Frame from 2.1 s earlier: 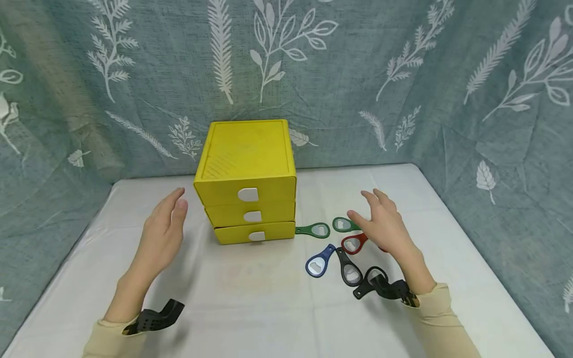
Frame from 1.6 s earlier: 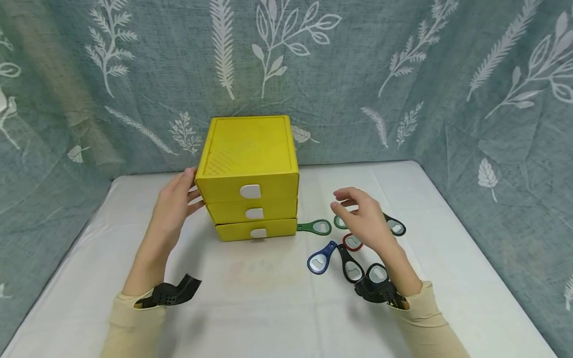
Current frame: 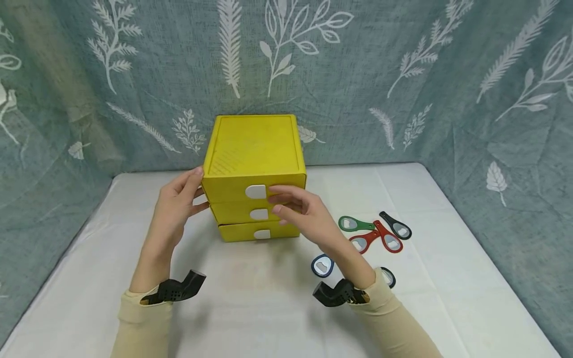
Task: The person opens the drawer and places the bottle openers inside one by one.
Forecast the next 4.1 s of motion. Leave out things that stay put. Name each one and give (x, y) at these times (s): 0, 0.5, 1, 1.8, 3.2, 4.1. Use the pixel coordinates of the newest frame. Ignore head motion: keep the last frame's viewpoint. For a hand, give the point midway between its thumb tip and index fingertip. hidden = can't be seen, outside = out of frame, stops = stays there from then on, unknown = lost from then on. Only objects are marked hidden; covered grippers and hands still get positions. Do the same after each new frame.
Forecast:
yellow drawer with white handle: (254, 189) (254, 189) (254, 191) (253, 192) (253, 211) (251, 215)
right hand: (261, 199) (257, 198) (253, 195) (252, 193) (255, 228) (266, 247)

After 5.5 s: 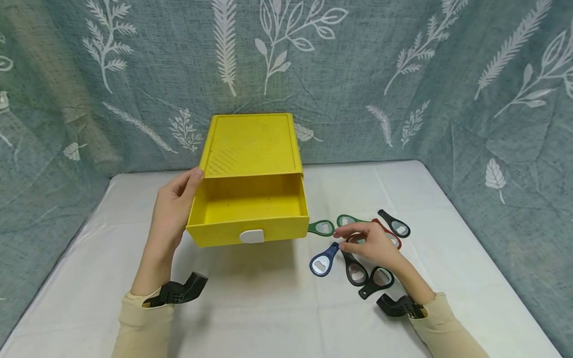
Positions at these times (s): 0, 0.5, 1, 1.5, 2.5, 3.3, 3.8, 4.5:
blue bottle opener: (324, 261) (324, 261) (326, 260) (326, 261) (323, 256) (322, 253) (322, 252) (323, 245)
right hand: (324, 238) (323, 238) (320, 245) (320, 247) (320, 248) (320, 250) (321, 248) (324, 243)

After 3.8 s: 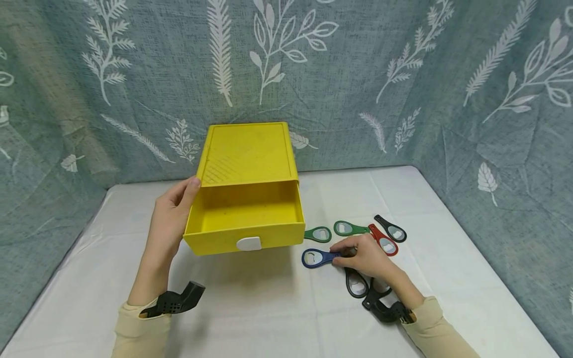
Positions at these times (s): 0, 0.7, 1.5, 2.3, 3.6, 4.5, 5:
blue bottle opener: (319, 258) (321, 251) (337, 213) (329, 194) (256, 197) (253, 225) (253, 225)
left hand: (191, 178) (190, 179) (191, 179) (189, 187) stops
right hand: (319, 254) (322, 250) (341, 216) (336, 198) (265, 196) (320, 212) (311, 221)

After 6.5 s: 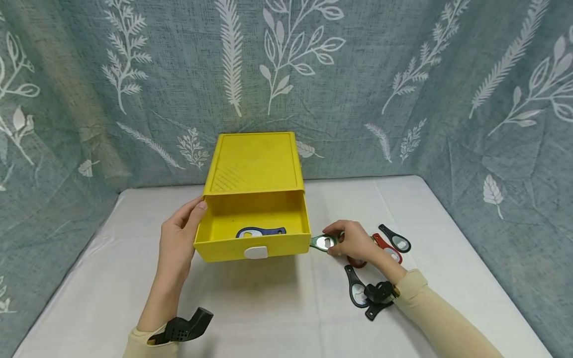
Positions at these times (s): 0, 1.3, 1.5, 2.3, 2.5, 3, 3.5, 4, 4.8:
green bottle opener: (322, 243) (323, 242) (325, 238) (336, 227) (339, 222) (340, 210) (334, 200) (303, 193) (279, 197)
right hand: (313, 240) (315, 240) (318, 237) (330, 229) (334, 224) (337, 215) (333, 206) (305, 198) (281, 201)

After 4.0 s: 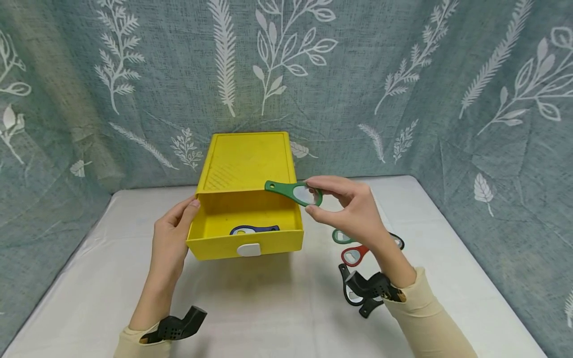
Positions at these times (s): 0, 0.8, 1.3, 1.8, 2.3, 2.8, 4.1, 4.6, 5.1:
green bottle opener: (296, 192) (273, 197) (261, 198) (259, 218) stops
black bottle opener: (350, 285) (350, 285) (350, 285) (350, 285) (350, 285) (350, 285) (350, 285) (352, 287) (339, 280)
right hand: (298, 197) (274, 200) (262, 199) (323, 205) (344, 249) (338, 256) (341, 264) (337, 270) (334, 269)

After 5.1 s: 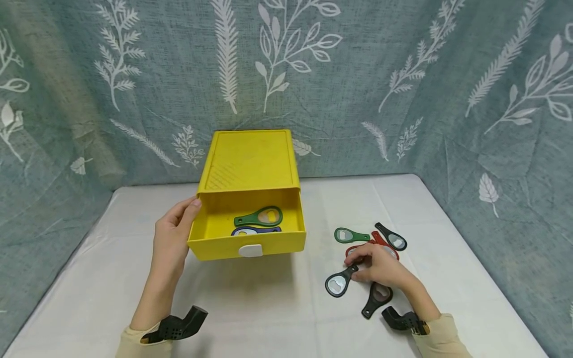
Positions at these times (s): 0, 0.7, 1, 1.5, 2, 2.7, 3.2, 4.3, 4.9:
black bottle opener: (341, 280) (339, 280) (340, 279) (341, 272) (340, 270) (339, 266) (340, 256) (335, 195) (299, 180)
right hand: (336, 268) (340, 266) (339, 267) (338, 268) (336, 269) (336, 264) (337, 257) (333, 204) (302, 190)

